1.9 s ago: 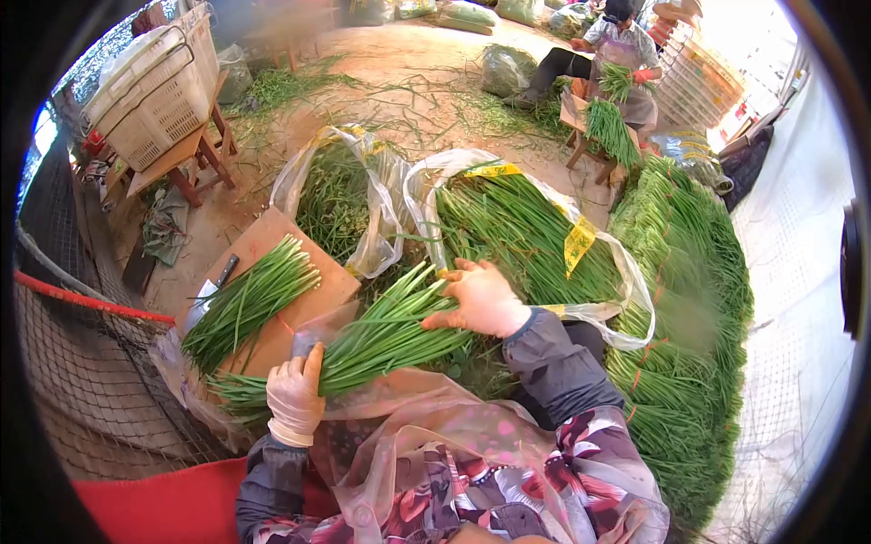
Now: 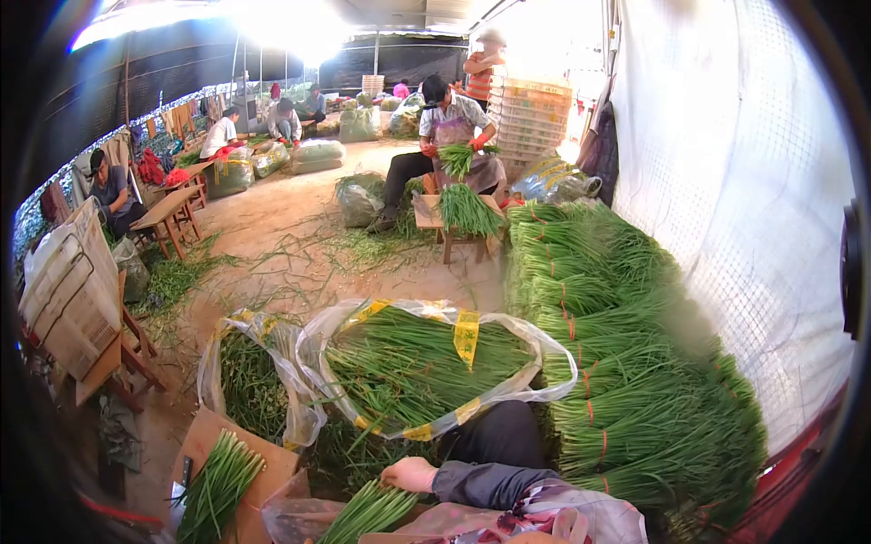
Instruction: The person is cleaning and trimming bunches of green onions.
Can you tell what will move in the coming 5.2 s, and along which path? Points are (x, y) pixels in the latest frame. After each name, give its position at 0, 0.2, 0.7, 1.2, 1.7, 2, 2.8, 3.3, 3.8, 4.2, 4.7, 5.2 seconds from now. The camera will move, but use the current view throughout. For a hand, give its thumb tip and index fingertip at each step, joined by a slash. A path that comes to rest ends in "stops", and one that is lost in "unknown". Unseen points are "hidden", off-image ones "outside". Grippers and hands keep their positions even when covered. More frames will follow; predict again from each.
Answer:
bunch of cleaned green onions: (365, 517) (365, 514) (341, 506) (340, 512) (339, 510) (341, 519) (273, 506) (301, 489) (314, 506) (260, 505) (278, 492) (265, 503)
left hand: outside/(309, 538) outside/(307, 540) outside outside outside outside outside outside outside outside outside outside
right hand: (389, 478)/(387, 479) (416, 466)/(417, 467) (377, 455)/(361, 452) (362, 455)/(364, 465) (362, 453)/(358, 462) (360, 450)/(364, 451) (426, 468)/(422, 457) (314, 453)/(308, 447) (363, 393)/(358, 392) (348, 442)/(342, 439) (324, 459)/(323, 443) (420, 453)/(425, 452)

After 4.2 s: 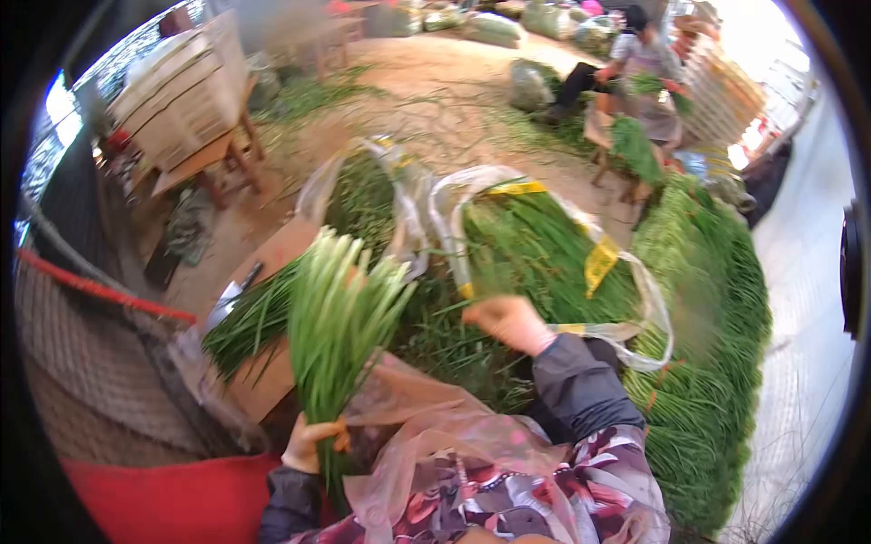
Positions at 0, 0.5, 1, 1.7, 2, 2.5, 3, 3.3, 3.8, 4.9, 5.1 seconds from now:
bunch of cleaned green onions: (338, 333) (369, 327) (343, 333) (376, 334) (328, 343) (289, 311) (290, 223) (296, 287) (290, 270) (283, 293) (284, 291)
left hand: (341, 420)/(343, 415) (365, 421)/(368, 407) (340, 429)/(341, 417) (364, 430)/(368, 416) (313, 436)/(328, 426) (285, 427)/(303, 422) (253, 329)/(260, 302) (265, 342)/(263, 318) (275, 297)/(259, 257) (321, 303)/(315, 269) (320, 301)/(318, 272)
right hand: (479, 306)/(472, 300) (439, 312)/(445, 294) (514, 348)/(519, 349) (436, 311)/(431, 303) (512, 351)/(509, 347) (414, 351)/(403, 344) (318, 256)/(299, 249) (321, 288)/(322, 295) (333, 279)/(341, 294) (374, 218)/(373, 228) (369, 225)/(369, 226)

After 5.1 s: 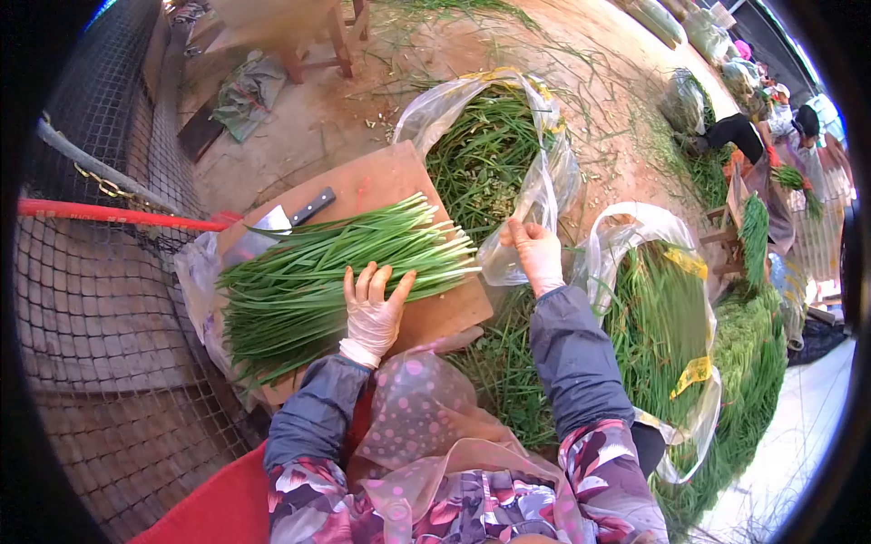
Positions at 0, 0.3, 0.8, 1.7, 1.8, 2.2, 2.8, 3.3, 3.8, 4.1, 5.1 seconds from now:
left hand: (396, 306)/(412, 275) (396, 312)/(412, 292) (399, 307)/(403, 298) (401, 306)/(410, 292) (401, 304)/(409, 291) (400, 309)/(409, 297) (399, 309)/(403, 277) (400, 307)/(407, 279) (394, 310)/(394, 272) stops
right hand: (505, 223)/(501, 221) (489, 235)/(485, 230) (470, 288)/(466, 265) (468, 254)/(464, 254) (491, 239)/(483, 239) (460, 255)/(468, 260) (544, 387)/(549, 379) (435, 272)/(440, 267) (554, 443)/(561, 440) (518, 313)/(521, 313) (433, 245)/(443, 243)

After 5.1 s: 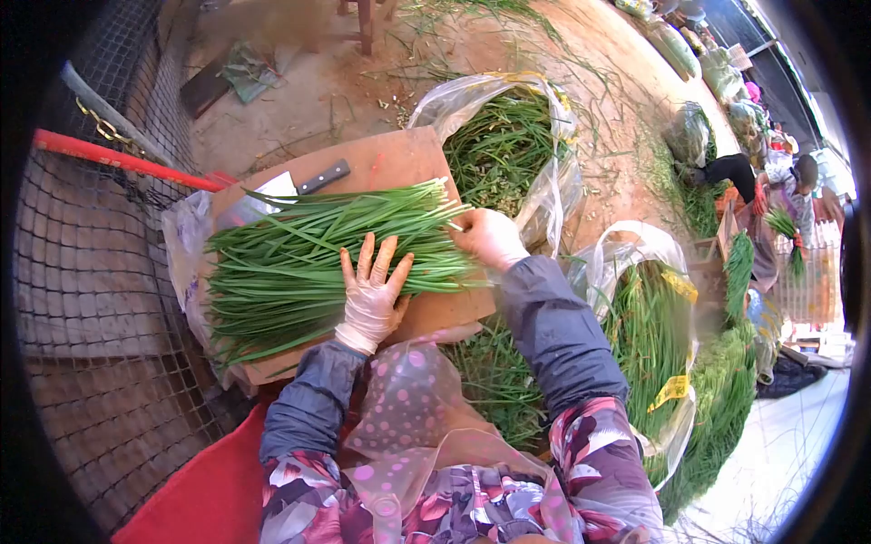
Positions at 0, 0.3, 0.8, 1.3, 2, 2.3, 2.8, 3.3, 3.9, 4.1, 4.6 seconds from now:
bunch of cleaned green onions: (340, 264) (340, 264) (340, 263) (340, 264) (339, 266) (339, 266) (340, 266) (339, 271) (330, 273) (326, 272) (374, 252)
right hand: (451, 234)/(459, 234) (513, 228)/(522, 230) (445, 237)/(450, 236) (455, 233)/(458, 229) (471, 297)/(483, 282) (490, 305)/(479, 311) (505, 236)/(498, 228) (450, 209)/(448, 195) (426, 279)/(427, 274) (427, 273)/(433, 273) (525, 411)/(531, 389)

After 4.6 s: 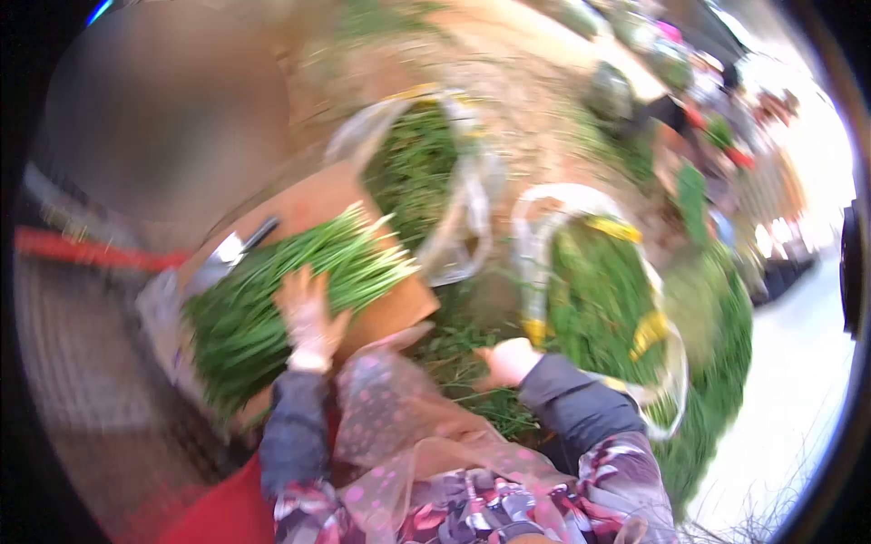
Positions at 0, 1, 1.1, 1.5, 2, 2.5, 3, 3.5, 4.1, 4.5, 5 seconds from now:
bunch of cleaned green onions: (299, 299) (270, 317) stops
bunch of untrimmed green onions: hidden (582, 245) (582, 245) (582, 245) (581, 236) (631, 275) (588, 318) (776, 323) (617, 370) (549, 364) (524, 344)
clear plastic bag of green onions with yellow tape: (599, 306) (576, 290) (572, 286) (550, 305) (586, 295) stops
left hand: (324, 330)/(299, 293) (569, 225)/(575, 199) (561, 203)/(556, 183) (501, 216)/(502, 213) (549, 256)/(555, 241) (625, 310)/(602, 249) (600, 297)/(590, 277) (677, 311)/(677, 248) (593, 446)/(606, 394) (597, 434)/(599, 391) (552, 479)/(538, 422)
right hand: (477, 387)/(477, 366) (608, 222)/(606, 211) (603, 207)/(599, 203) (607, 200)/(599, 203) (589, 258)/(604, 218) (633, 312)/(657, 273) (593, 340)/(630, 281) (780, 340)/(797, 322) (683, 370)/(674, 340) (580, 438)/(577, 385) (548, 434)/(546, 390)

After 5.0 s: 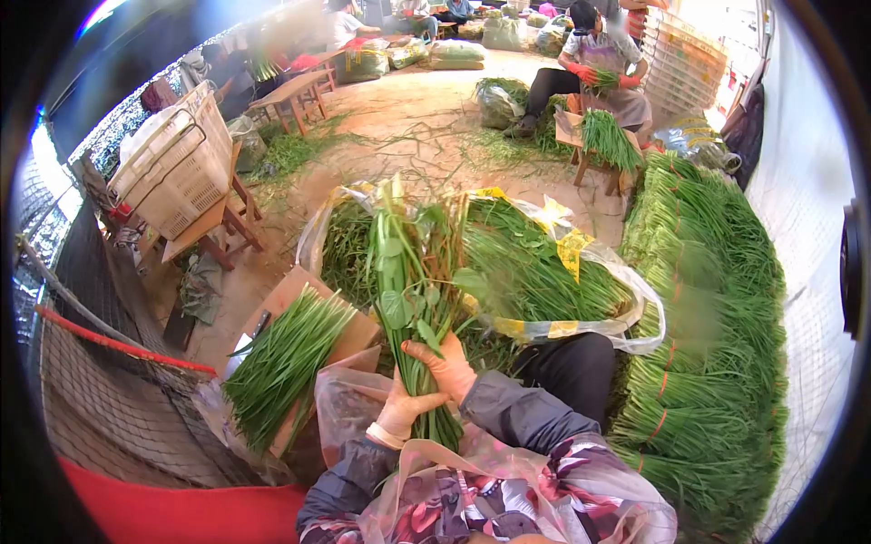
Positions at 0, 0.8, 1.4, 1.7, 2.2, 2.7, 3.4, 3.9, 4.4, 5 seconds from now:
bunch of untrimmed green onions: (419, 306) (363, 351) (380, 394) (367, 400) (377, 395) (371, 387) (372, 405) stops
handful of weeds and wilted leaves: hidden (398, 363) (484, 285) (550, 225) hidden hidden hidden hidden hidden hidden
left hand: (446, 397)/(425, 351) (335, 430)/(329, 409) (343, 474)/(344, 455) (341, 476)/(341, 463) (349, 473)/(349, 460) (334, 453)/(338, 446) (338, 472)/(338, 442) (347, 470)/(346, 439) stops
right hand: (402, 343)/(410, 320) (380, 358)/(374, 342) (521, 261)/(508, 256) (531, 267)/(520, 258) (392, 333)/(391, 326) (380, 353)/(382, 361) (520, 265)/(510, 261) (385, 347)/(388, 335) (458, 358)/(461, 360) (415, 376)/(432, 351)

